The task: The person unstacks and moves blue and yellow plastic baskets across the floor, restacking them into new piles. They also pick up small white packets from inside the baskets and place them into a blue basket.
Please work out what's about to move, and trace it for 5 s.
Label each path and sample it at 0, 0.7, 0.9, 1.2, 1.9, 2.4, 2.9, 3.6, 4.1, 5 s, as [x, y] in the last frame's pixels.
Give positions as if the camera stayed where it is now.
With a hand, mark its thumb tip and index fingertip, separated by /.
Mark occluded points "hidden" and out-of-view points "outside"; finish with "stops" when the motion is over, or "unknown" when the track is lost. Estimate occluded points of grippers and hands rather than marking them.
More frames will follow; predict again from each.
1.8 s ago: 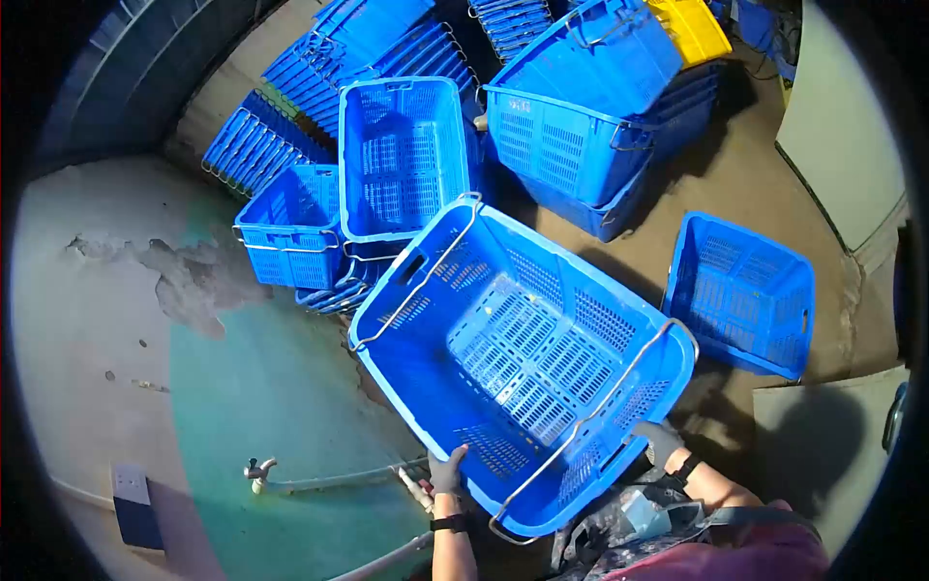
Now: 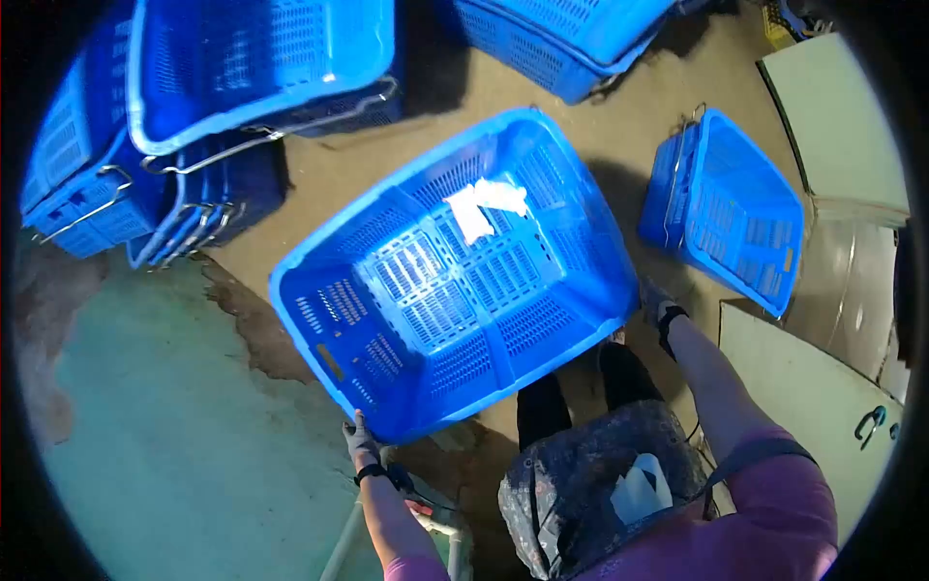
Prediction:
blue plastic basket with wire handles: [453, 276] [452, 273] [439, 277] [423, 286] [420, 292] [412, 289] [411, 278] [421, 280] [412, 283] [428, 291]
left hand: [354, 410]/[351, 418] [368, 408]/[357, 405] [354, 404]/[356, 404] [334, 389]/[351, 384] [318, 357]/[329, 353] [272, 284]/[286, 289] [273, 291]/[275, 299] [276, 281]/[280, 274] [265, 275]/[277, 280] [332, 363]/[333, 360]
right hand: [641, 274]/[629, 273] [669, 245]/[665, 243] [648, 241]/[648, 240] [629, 248]/[633, 257] [647, 235]/[648, 236] [641, 236]/[648, 237] [640, 230]/[648, 230] [677, 211]/[674, 217] [675, 212]/[672, 217] [674, 221]/[672, 227]

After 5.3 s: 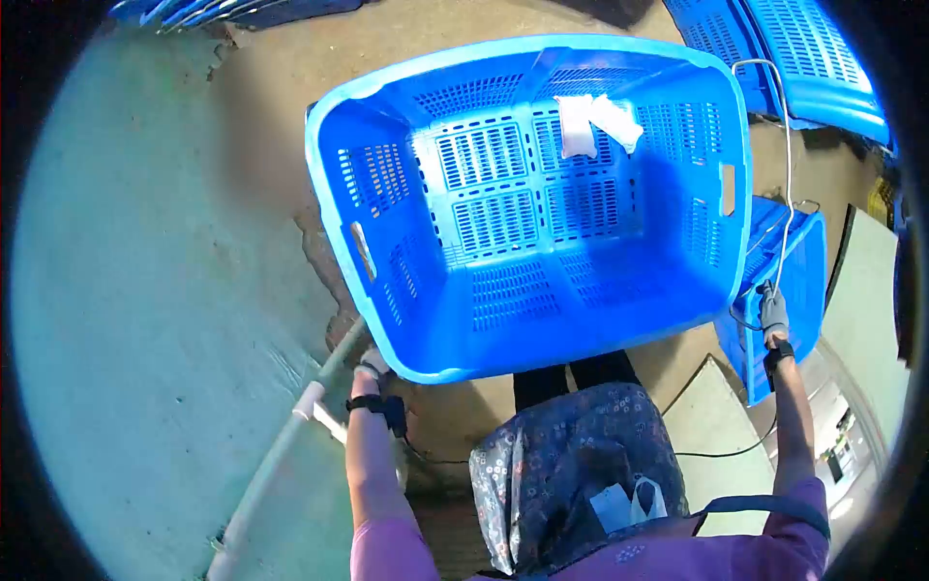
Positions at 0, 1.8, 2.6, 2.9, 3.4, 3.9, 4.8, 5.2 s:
blue plastic basket with wire handles: [530, 203] [530, 211] [571, 226] [638, 299] [691, 295] [685, 285] [704, 291] [731, 278]
blue plastic basket with wire handles: hidden hidden [420, 259] [451, 305] [482, 270] [484, 261] [561, 321] [607, 322]
left hand: [389, 349]/[393, 347] [417, 344]/[429, 341] [479, 373]/[500, 367] [564, 445]/[558, 414] [556, 343]/[509, 314] [523, 319]/[512, 297] [613, 365]/[598, 339] [631, 350]/[608, 324]
right hand: [768, 285]/[761, 290] [732, 252]/[735, 240] [575, 370]/[569, 332] [571, 433]/[595, 385] [602, 435]/[629, 388] [598, 430]/[622, 377] [724, 469]/[750, 457] [694, 440]/[691, 428]

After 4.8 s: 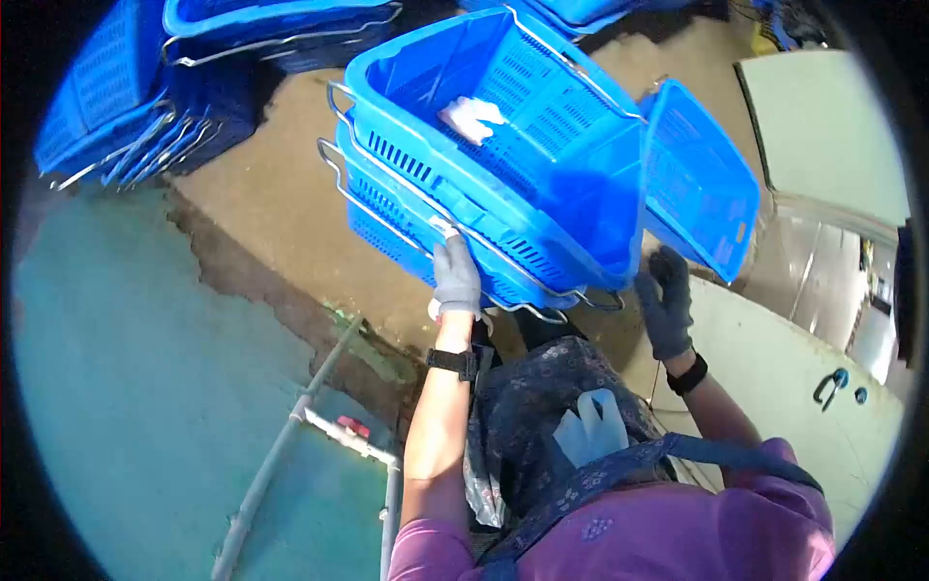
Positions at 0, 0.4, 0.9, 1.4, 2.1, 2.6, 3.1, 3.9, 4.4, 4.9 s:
blue plastic basket with wire handles: [501, 160] [522, 140] [518, 141] [505, 136] [505, 179] [517, 154] [543, 143] [495, 211] [482, 273] [492, 269]
blue plastic basket with wire handles: [406, 232] [443, 207] [441, 208] [432, 239] [469, 292] [497, 285] [537, 255] hidden hidden hidden
left hand: [458, 243]/[454, 240] [464, 225]/[458, 227] [446, 223]/[457, 224] [328, 123]/[323, 118] [320, 171]/[336, 183] [316, 175]/[336, 188] [308, 144]/[340, 139] [512, 347]/[511, 351] [521, 354]/[525, 342] [533, 351]/[539, 338]
right hand: [638, 278]/[658, 253] [614, 288]/[607, 281] [611, 286]/[602, 283] [618, 285]/[613, 275] [597, 319]/[596, 318] [648, 291]/[631, 289] [660, 253]/[655, 251] [580, 348]/[581, 340] [540, 373]/[542, 360] [548, 387]/[546, 376]

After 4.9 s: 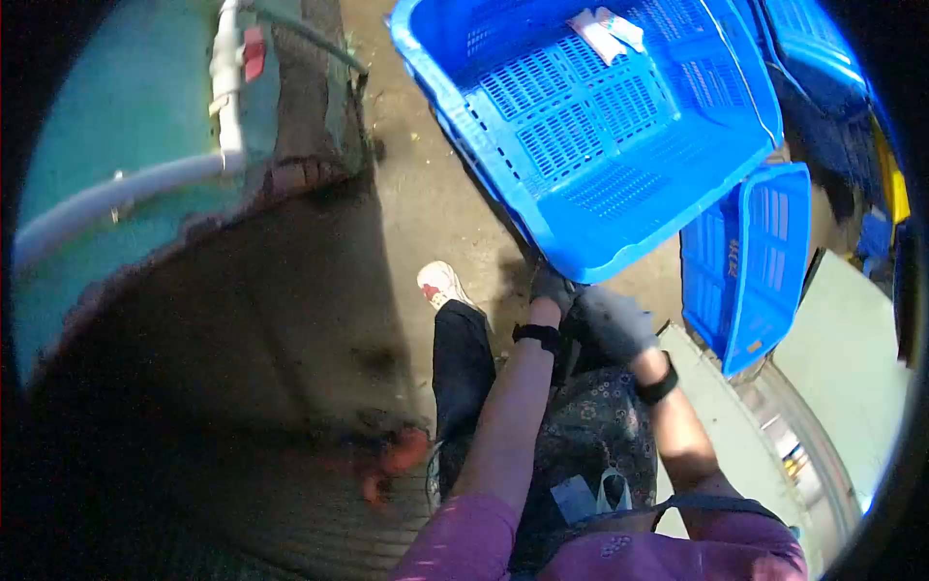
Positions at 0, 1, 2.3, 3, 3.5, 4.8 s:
blue plastic basket with wire handles: [588, 116] [646, 41] [766, 62] [838, 74] hidden hidden
left hand: [547, 253]/[562, 246] [610, 255]/[590, 248] [705, 88]/[699, 121] [748, 160]/[681, 26] unknown
right hand: [588, 282]/[588, 269] [618, 146]/[609, 113] [849, 155]/[833, 126] unknown

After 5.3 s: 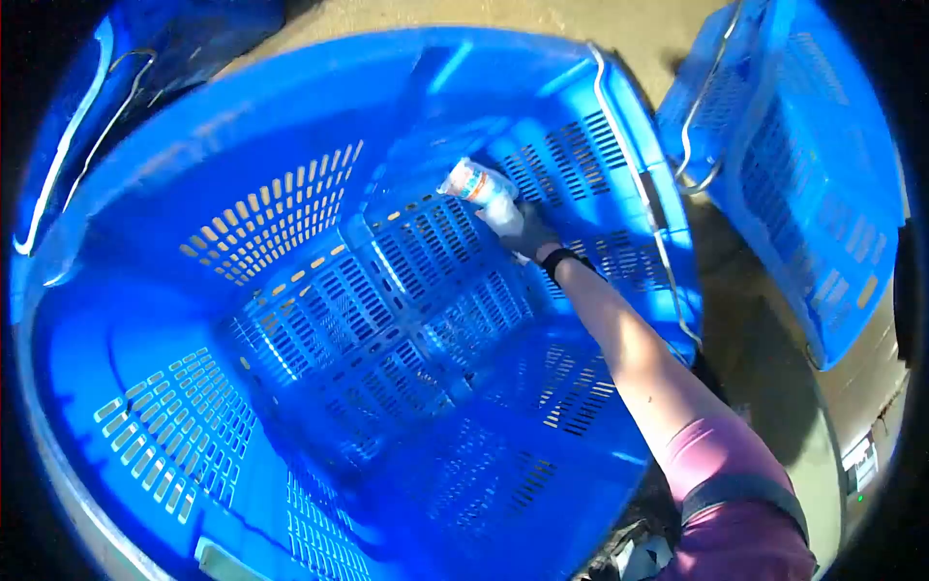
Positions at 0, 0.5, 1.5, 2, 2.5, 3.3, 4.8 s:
blue plastic basket with wire handles: hidden [329, 365] [323, 358] [320, 354] [394, 460] hidden hidden
small white packet with orange and blue print: [478, 183] [478, 183] [509, 223] [530, 253] hidden hidden hidden

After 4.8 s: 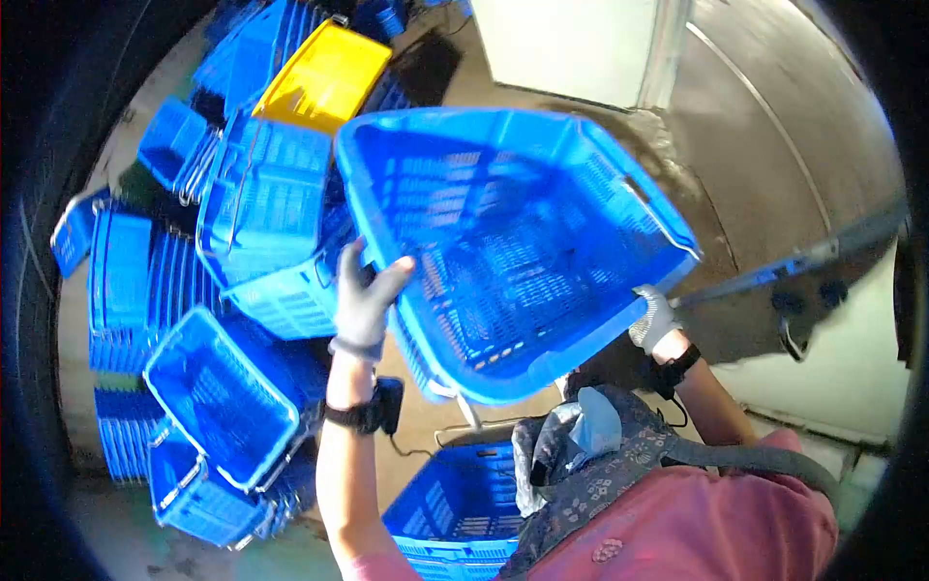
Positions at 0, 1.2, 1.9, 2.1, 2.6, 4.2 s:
blue plastic basket with wire handles: [508, 254] [505, 269] [533, 249] [544, 249] [565, 212] [503, 178]
left hand: [409, 264]/[376, 238] [452, 298]/[425, 270] [416, 298]/[412, 281] [392, 310]/[398, 305] [417, 302]/[396, 275] [478, 311]/[496, 308]
right hand: [639, 286]/[634, 288] [601, 338]/[598, 343] [566, 331]/[573, 328] [570, 300]/[576, 305] [563, 259]/[568, 265] [445, 272]/[445, 260]

